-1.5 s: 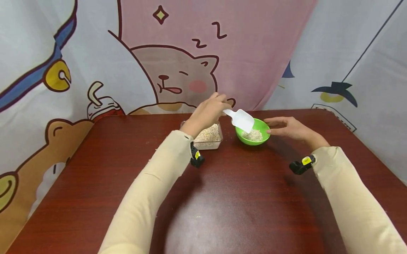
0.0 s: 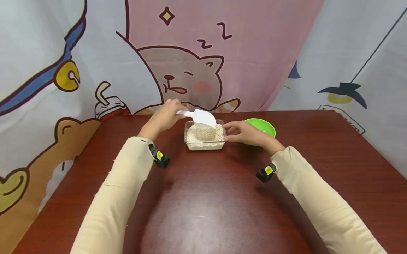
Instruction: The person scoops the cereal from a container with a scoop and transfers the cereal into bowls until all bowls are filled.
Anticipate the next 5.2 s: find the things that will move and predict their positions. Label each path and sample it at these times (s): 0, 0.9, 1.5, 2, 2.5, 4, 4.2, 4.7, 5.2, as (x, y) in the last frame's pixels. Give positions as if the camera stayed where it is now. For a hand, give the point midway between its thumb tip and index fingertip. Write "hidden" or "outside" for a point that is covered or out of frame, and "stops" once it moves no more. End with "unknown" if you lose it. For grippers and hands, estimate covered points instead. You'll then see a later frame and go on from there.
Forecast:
white plastic scoop: (202, 117) (196, 123) (201, 126) (202, 130) (205, 132) (201, 126) (200, 126) (202, 121) (215, 117)
left hand: (191, 114) (189, 119) (194, 122) (196, 127) (199, 131) (191, 127) (190, 126) (193, 122) (205, 118)
right hand: (228, 133) (227, 134) (226, 134) (227, 134) (226, 134) (226, 134) (226, 134) (230, 130) (251, 123)

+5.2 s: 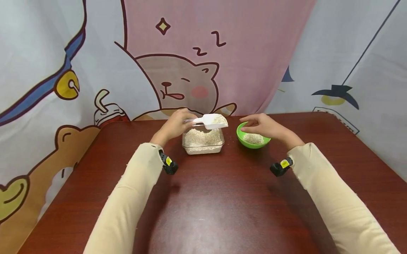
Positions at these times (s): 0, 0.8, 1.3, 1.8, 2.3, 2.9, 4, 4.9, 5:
white plastic scoop: (212, 121) (227, 120) (233, 123) (233, 126) (235, 125) (237, 123) (242, 120) (236, 118) (235, 118)
left hand: (201, 122) (217, 121) (223, 124) (225, 123) (228, 122) (230, 119) (237, 112) (228, 114) (226, 114)
right hand: (246, 126) (270, 125) (271, 133) (271, 133) (271, 133) (271, 133) (271, 133) (272, 127) (271, 126)

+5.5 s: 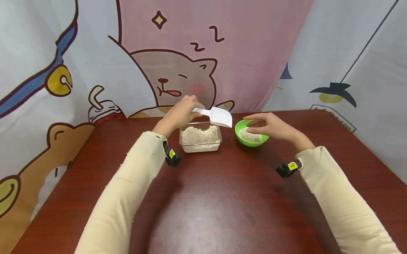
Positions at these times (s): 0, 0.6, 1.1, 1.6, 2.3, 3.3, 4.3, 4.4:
white plastic scoop: (218, 116) (200, 122) (193, 130) (197, 133) (201, 135) (202, 136) (198, 130) (198, 128)
left hand: (207, 113) (191, 118) (185, 125) (190, 129) (193, 135) (194, 136) (189, 130) (189, 129)
right hand: (251, 125) (223, 133) stops

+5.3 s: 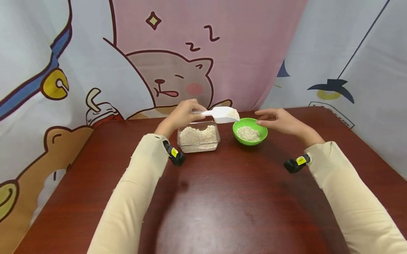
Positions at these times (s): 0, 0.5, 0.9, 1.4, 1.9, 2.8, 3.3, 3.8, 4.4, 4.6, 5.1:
white plastic scoop: (222, 114) (234, 119) (237, 123) (241, 124) (246, 126) (243, 126) (237, 123) (226, 119) (209, 118) (200, 119) (190, 126)
left hand: (210, 115) (223, 120) (228, 122) (235, 121) (240, 122) (236, 119) (231, 116) (217, 116) (198, 116) (189, 118) (179, 123)
right hand: (260, 118) (266, 126) (267, 129) (267, 129) (267, 130) (266, 130) (266, 130) (268, 124) (251, 123) (239, 126) (220, 135)

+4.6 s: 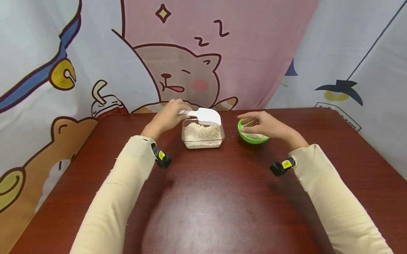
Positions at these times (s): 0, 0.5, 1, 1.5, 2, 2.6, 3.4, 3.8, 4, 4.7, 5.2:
white plastic scoop: (206, 116) (196, 122) (191, 124) (188, 121) (195, 127) (199, 131) (201, 133) (198, 129) (197, 127) (196, 120) (208, 116)
left hand: (195, 114) (185, 119) (183, 119) (182, 114) (191, 121) (193, 129) (197, 133) (191, 129) (189, 127) (186, 122) (198, 117)
right hand: (245, 124) (225, 132) (223, 132) (223, 132) (223, 132) (223, 132) (224, 132) (223, 132) (223, 132) (226, 132) (250, 123)

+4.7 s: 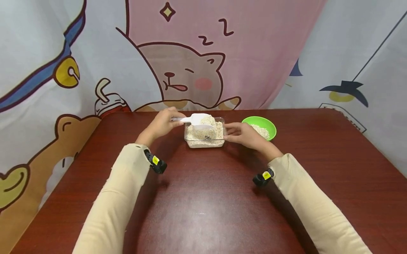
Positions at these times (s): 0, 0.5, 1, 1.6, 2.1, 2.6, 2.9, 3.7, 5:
white plastic scoop: (199, 120) (212, 115) (227, 116) (237, 120) (237, 121) (239, 118) (241, 118) (248, 116) (253, 116)
left hand: (189, 121) (201, 116) (216, 116) (227, 119) (229, 118) (232, 115) (234, 114) (240, 112) (248, 107)
right hand: (229, 132) (253, 123) (275, 125) (277, 129) (277, 129) unknown

